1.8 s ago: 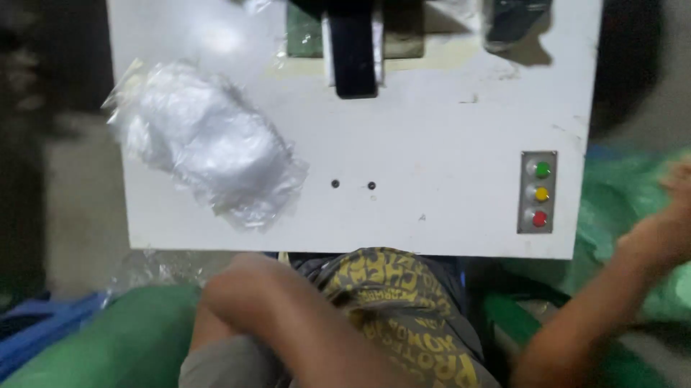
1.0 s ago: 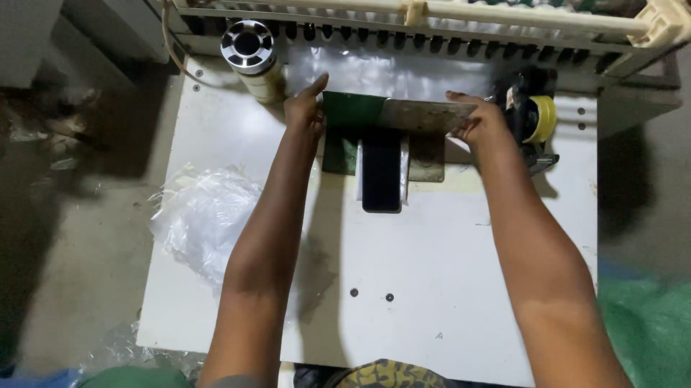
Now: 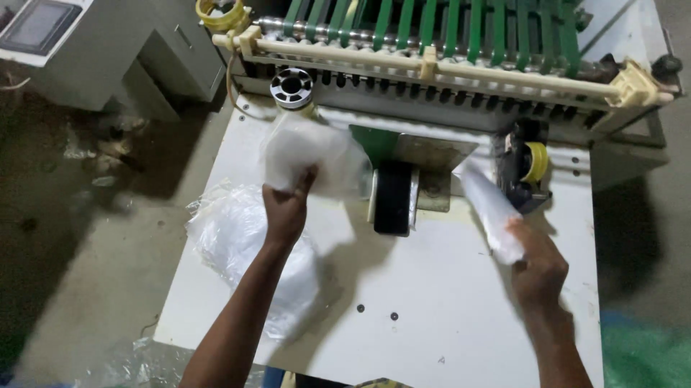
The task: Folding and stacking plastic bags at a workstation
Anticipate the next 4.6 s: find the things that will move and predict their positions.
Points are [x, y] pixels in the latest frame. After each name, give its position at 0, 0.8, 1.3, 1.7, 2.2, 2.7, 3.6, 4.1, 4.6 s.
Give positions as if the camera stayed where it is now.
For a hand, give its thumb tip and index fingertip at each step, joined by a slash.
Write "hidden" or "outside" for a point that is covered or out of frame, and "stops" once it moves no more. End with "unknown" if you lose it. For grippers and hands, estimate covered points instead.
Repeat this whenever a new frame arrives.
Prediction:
stack of clear plastic bags: [315, 157] [431, 292] [424, 369] [397, 380] outside [392, 322] [397, 334] [418, 321] [380, 308]
stack of clear plastic bags: [488, 210] [471, 272] stops
left hand: [314, 167]/[310, 160] [404, 286]/[395, 255] [384, 359]/[398, 366] outside outside/[382, 385] [387, 318]/[384, 301] [319, 305]/[322, 303] [390, 322]/[384, 311] [416, 351]/[418, 349]
right hand: [525, 240]/[509, 226] [434, 293]/[422, 293] outside/[421, 381] [441, 375]/[435, 338] [413, 377]/outside [402, 344]/[408, 331] [384, 353]/[395, 341] [469, 334]/[448, 315] [409, 335]/[397, 312]

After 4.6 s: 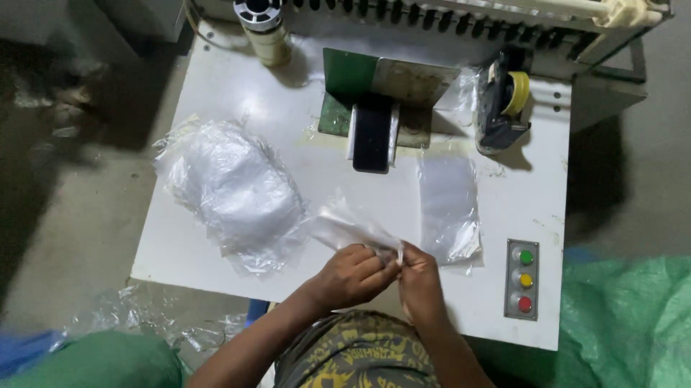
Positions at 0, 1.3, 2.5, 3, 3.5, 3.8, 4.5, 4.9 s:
stack of clear plastic bags: [358, 234] [375, 240] [378, 282] [399, 238] [389, 237] [387, 238] [401, 239] [391, 239]
crumpled clear plastic bags: hidden hidden hidden hidden [468, 92] [467, 86] [467, 163] [448, 178]
left hand: [393, 270]/[394, 268] [369, 255]/[367, 220] [375, 270]/[370, 267] [369, 230]/[381, 222] [368, 259]/[385, 247] [368, 261]/[386, 250] [379, 256]/[390, 241] [369, 225]/[375, 226]
right hand: [387, 261]/[376, 241] [372, 257]/[379, 221] [383, 270]/[381, 272] [426, 211]/[426, 185] [481, 98]/[484, 81] [450, 100]/[447, 94] [501, 194]/[489, 191] [470, 124]/[486, 75]

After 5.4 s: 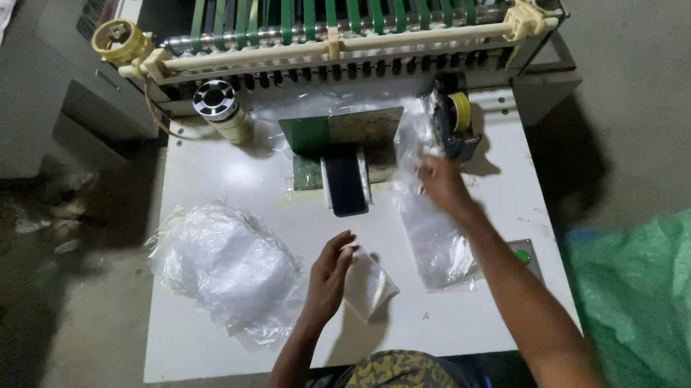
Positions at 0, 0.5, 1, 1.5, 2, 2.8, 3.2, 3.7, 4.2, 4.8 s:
crumpled clear plastic bags: [400, 228] [384, 250] [368, 281] [326, 306] [336, 295] [346, 295] stops
left hand: [349, 249]/[352, 233] [362, 237]/[368, 257] [379, 274]/[364, 283] [315, 262]/[307, 277] [330, 250]/[329, 274] [339, 248]/[335, 271] stops
right hand: [418, 169]/[415, 155] [528, 322]/[541, 303] [520, 275]/[535, 252] [511, 299]/[526, 278] [519, 299]/[523, 282] stops

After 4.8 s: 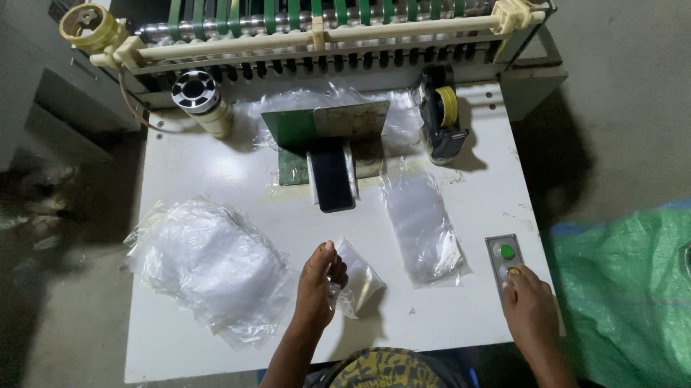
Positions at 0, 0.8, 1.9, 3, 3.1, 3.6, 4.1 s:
crumpled clear plastic bags: [337, 290] [338, 297] [317, 309] [329, 292] [335, 294] [353, 234] [350, 282]
left hand: [333, 245]/[325, 270] [332, 249]/[329, 274] [297, 262]/[308, 279] [320, 287]/[313, 267] [307, 267]/[316, 262] [345, 241]/[345, 230] [338, 308]/[317, 256]
right hand: [508, 287]/[510, 274] [510, 282]/[510, 271] [392, 138]/[398, 94] [389, 155]/[399, 128] [400, 156]/[399, 152] [340, 277]/[329, 263] [333, 278]/[347, 254]

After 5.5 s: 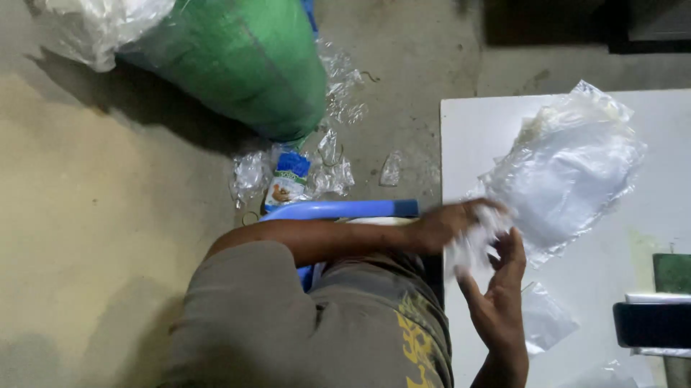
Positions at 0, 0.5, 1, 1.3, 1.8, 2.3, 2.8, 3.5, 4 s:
stack of clear plastic bags: [545, 318] [545, 318] [545, 318] [545, 318] [540, 339] [622, 353] [570, 364] outside outside
right hand: [462, 269]/[515, 230] outside outside outside outside outside outside outside outside

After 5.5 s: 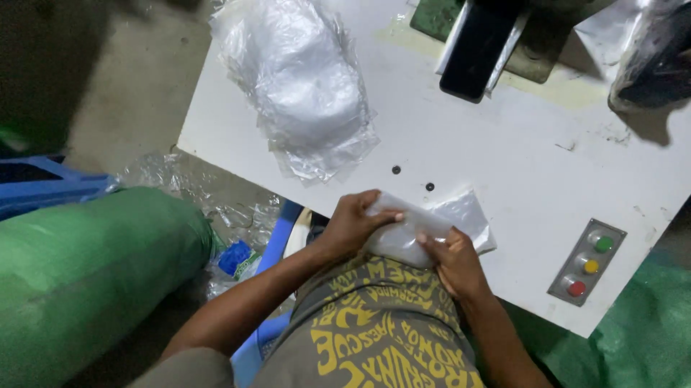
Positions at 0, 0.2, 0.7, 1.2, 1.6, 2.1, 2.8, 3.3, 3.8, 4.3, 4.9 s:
stack of clear plastic bags: [410, 228] [454, 192] [435, 213] [398, 223] [470, 203] [432, 164] [451, 188] [439, 189] [443, 192] [434, 233] [496, 144]
left hand: [402, 219]/[391, 210] [422, 198]/[388, 146] [349, 135]/[338, 129] [393, 186]/[401, 187] [443, 195]/[448, 158] [473, 215]/[482, 202] [439, 201]/[450, 157] [435, 188]/[450, 149] [438, 187]/[443, 166] [434, 217]/[443, 202] [468, 154]/[500, 145]
right hand: [413, 237]/[416, 223] [457, 211]/[459, 201] [436, 232]/[434, 199] [401, 242]/[400, 209] [491, 216]/[489, 202] [454, 206]/[445, 193] [479, 182]/[472, 175] [419, 205]/[443, 168] [451, 193]/[462, 169] [445, 222]/[443, 219] outside

